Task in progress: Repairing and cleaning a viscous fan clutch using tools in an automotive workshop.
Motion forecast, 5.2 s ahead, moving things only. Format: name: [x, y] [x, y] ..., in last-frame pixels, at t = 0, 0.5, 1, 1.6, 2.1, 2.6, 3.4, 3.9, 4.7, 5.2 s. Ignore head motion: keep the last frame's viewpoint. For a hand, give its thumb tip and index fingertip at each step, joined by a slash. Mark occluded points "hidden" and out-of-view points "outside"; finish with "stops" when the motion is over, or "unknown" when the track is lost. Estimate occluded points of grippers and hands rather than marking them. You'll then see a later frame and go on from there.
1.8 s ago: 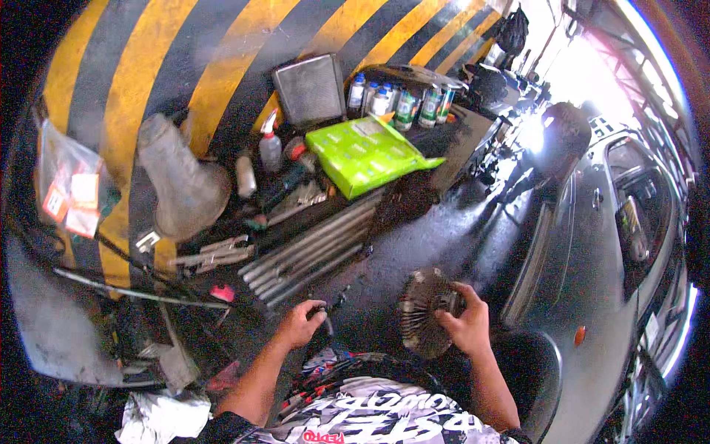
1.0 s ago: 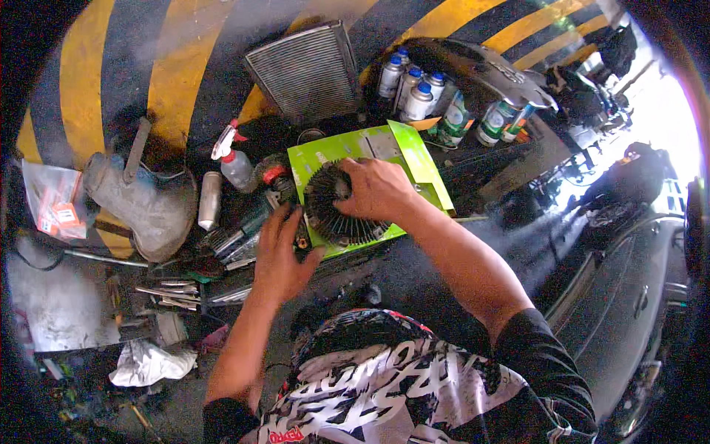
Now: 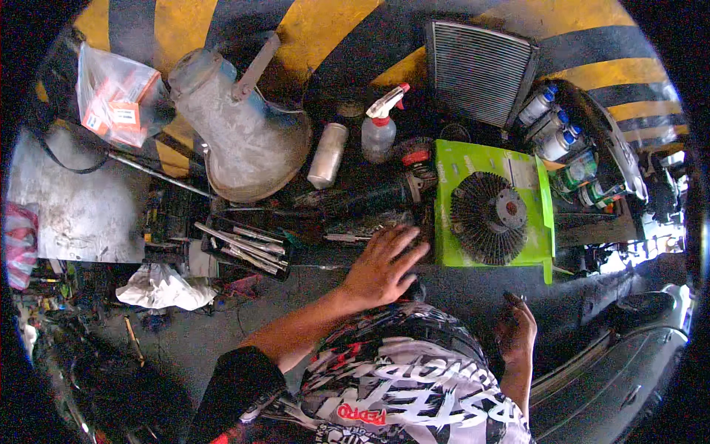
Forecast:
long screwdriver with black and orange handle: [427, 237] [425, 237] [423, 218] [408, 220] [400, 229] [377, 255] [412, 272] [493, 287] [486, 310] [482, 314]
small metal socket wrench: [514, 300] [494, 307] [499, 322] [499, 320] [501, 275] [466, 318] [543, 309] [591, 298] [570, 327] [560, 329]
left hand: [413, 277]/[426, 246] [413, 279]/[426, 251] [415, 240]/[413, 217] [405, 233]/[409, 208] [375, 254]/[376, 235] [315, 265]/[339, 255] [365, 270]/[375, 261] [397, 256]/[416, 260] [401, 302]/[424, 290] [399, 311]/[427, 302]
right hand: [516, 308]/[510, 294] [492, 310]/[489, 310] [495, 329]/[495, 325] [496, 326]/[497, 323] [485, 270]/[519, 251] [467, 296]/[467, 276] [535, 290]/[536, 279] [576, 281]/[572, 272] [552, 313]/[552, 306] [545, 317]/[545, 312]

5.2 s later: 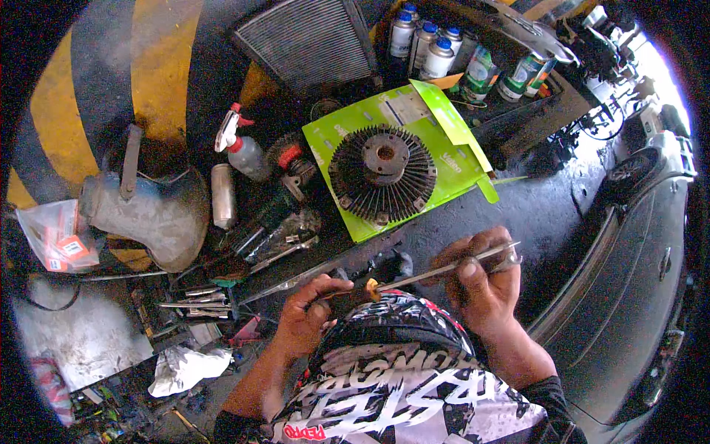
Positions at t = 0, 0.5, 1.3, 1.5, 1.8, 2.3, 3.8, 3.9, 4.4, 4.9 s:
round finned metal fan clutch: [382, 174] [382, 174] [382, 174] [382, 174] [382, 174] [383, 171] [386, 143] [389, 153] [376, 140] [372, 134]
long screwdriver with black and orange handle: [390, 284] [393, 290] [419, 297] [426, 287] [448, 260] [529, 279] [519, 275] [522, 275] [516, 270] [534, 260]
small metal socket wrench: [504, 263] [509, 263] [508, 277] [509, 265] [482, 249] [521, 249] [509, 249] [511, 249] [507, 234] [519, 229]
left hand: [326, 309]/[349, 289] [321, 310]/[347, 295] [351, 307]/[373, 302] [369, 298]/[387, 295] [414, 283]/[419, 272] [394, 237]/[394, 188] [390, 168]/[364, 124] [386, 180]/[366, 135] [369, 154]/[349, 117] [366, 138]/[345, 114]
right hand: [469, 260]/[475, 248] [475, 261]/[480, 254] [467, 290]/[472, 276] [480, 276]/[482, 262] [457, 248]/[500, 201] [515, 234]/[496, 229] [496, 237]/[480, 233] [494, 235]/[477, 231] [477, 228]/[476, 209] [505, 215]/[488, 211]

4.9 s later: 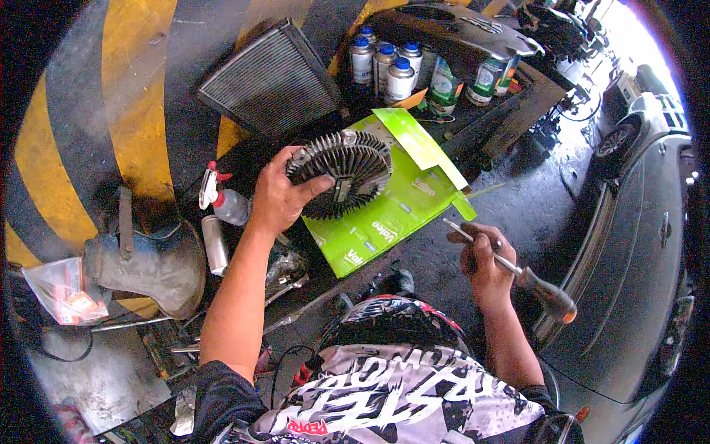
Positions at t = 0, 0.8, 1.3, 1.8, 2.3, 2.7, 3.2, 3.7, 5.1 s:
round finned metal fan clutch: [341, 174] [347, 180] [358, 183] [356, 222] [349, 221] [345, 217] [356, 221] [352, 221] [347, 198]
long screwdriver with black and orange handle: [516, 271] [513, 277] [506, 267] [480, 282] [479, 219] [486, 226] [507, 252] [472, 291] [464, 251]
small metal socket wrench: [497, 243] [489, 241] [479, 226] [437, 240] [432, 202] [428, 213] [461, 219] [422, 244] [419, 204]
left hand: [334, 182]/[313, 160] [360, 201]/[330, 142] [364, 202]/[339, 159] [364, 248]/[346, 202] [361, 252]/[349, 207] [357, 250]/[346, 203] [366, 252]/[352, 207] [359, 248]/[348, 203] [351, 223]/[341, 181]
right hand: [479, 233]/[465, 230] [460, 231]/[456, 233] [440, 226]/[446, 222] [399, 237]/[420, 235] [393, 216]/[411, 218] [399, 212]/[415, 208] [422, 217]/[443, 216] [396, 244]/[405, 238] [378, 207]/[394, 201]

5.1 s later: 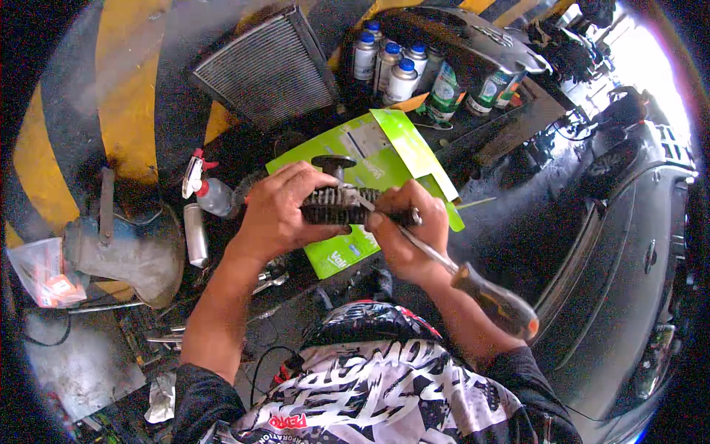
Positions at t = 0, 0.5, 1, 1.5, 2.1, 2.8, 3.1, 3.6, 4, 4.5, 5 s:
long screwdriver with black and orange handle: [453, 269] [446, 257] [460, 256] [461, 248] [454, 253] [457, 269] [451, 266] [454, 273] [447, 260] [461, 272] [461, 250]
small metal socket wrench: [412, 216] [407, 205] [420, 208] [417, 201] [415, 205] [424, 214] [414, 211] [426, 209] [416, 201] [421, 217] [417, 200]
left hand: [339, 227]/[333, 183] [340, 224]/[332, 179] [342, 227]/[329, 177] [340, 227]/[330, 180] [342, 223]/[331, 177] [351, 224]/[330, 183] [357, 224]/[334, 185] [354, 226]/[331, 186] [358, 229]/[336, 189] [354, 226]/[332, 186] [352, 217]/[329, 172]
right hand: [370, 215]/[387, 211] [372, 208]/[390, 206] [376, 210]/[390, 201] [374, 207]/[385, 203] [370, 207]/[383, 202] [387, 206]/[401, 210] [378, 210]/[394, 212] [381, 204]/[397, 203] [387, 203]/[402, 208] [384, 220]/[399, 220] [376, 203]/[389, 197]

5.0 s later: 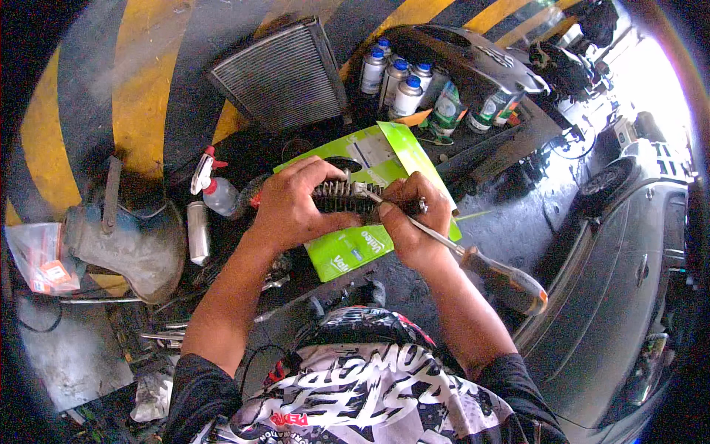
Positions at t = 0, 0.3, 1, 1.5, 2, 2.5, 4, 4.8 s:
round finned metal fan clutch: [344, 196] [340, 189] [342, 191] [342, 188] [337, 190] [347, 214] stops
long screwdriver with black and orange handle: [459, 252] [453, 241] [463, 238] [462, 240] [452, 240] [440, 290] [466, 303] [456, 281]
small metal socket wrench: [419, 205] [414, 197] [417, 196] [419, 199] [410, 196] [411, 241] [429, 244] [418, 224]
left hand: [357, 220]/[337, 177] [358, 212]/[336, 173] [352, 210]/[336, 175] [353, 209]/[336, 173] [353, 213]/[334, 176] [354, 238]/[335, 198] [358, 234]/[339, 195] [356, 231]/[334, 192]
right hand: [381, 207]/[393, 202] [376, 200]/[388, 193] [378, 198]/[388, 192] [378, 199]/[389, 193] [379, 199]/[392, 195] [376, 229]/[393, 230] [387, 227]/[399, 226] [380, 217]/[394, 214]

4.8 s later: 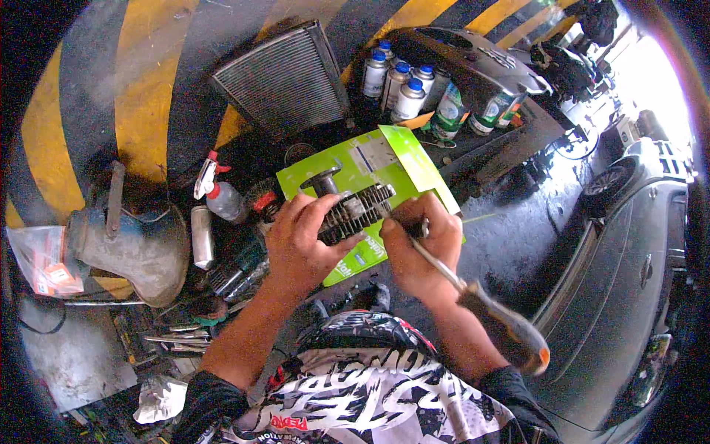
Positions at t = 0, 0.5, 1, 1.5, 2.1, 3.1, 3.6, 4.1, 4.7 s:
round finned metal fan clutch: [349, 213] [359, 218] [355, 213] [325, 191] [344, 213] hidden hidden hidden hidden
long screwdriver with black and orange handle: [460, 286] [460, 279] [458, 268] [424, 198] [388, 181] hidden hidden hidden hidden
small metal socket wrench: [423, 229] [421, 225] [414, 214] [427, 218] hidden [527, 317] [529, 325] [584, 262] [602, 228]
left hand: [361, 236]/[339, 197] [364, 243]/[347, 204] [362, 237]/[342, 196] [334, 212]/[304, 177] [356, 265]/[357, 231] [534, 253]/[535, 243] [589, 205]/[584, 201] [587, 187]/[581, 184] [595, 152]/[590, 150]
right hand: [385, 222]/[398, 219] [387, 224]/[398, 222] [385, 211]/[399, 208] [415, 226]/[430, 227] [425, 218]/[448, 219] [526, 319]/[525, 320] [527, 326]/[525, 328] [585, 259]/[582, 265] [602, 224]/[600, 229]

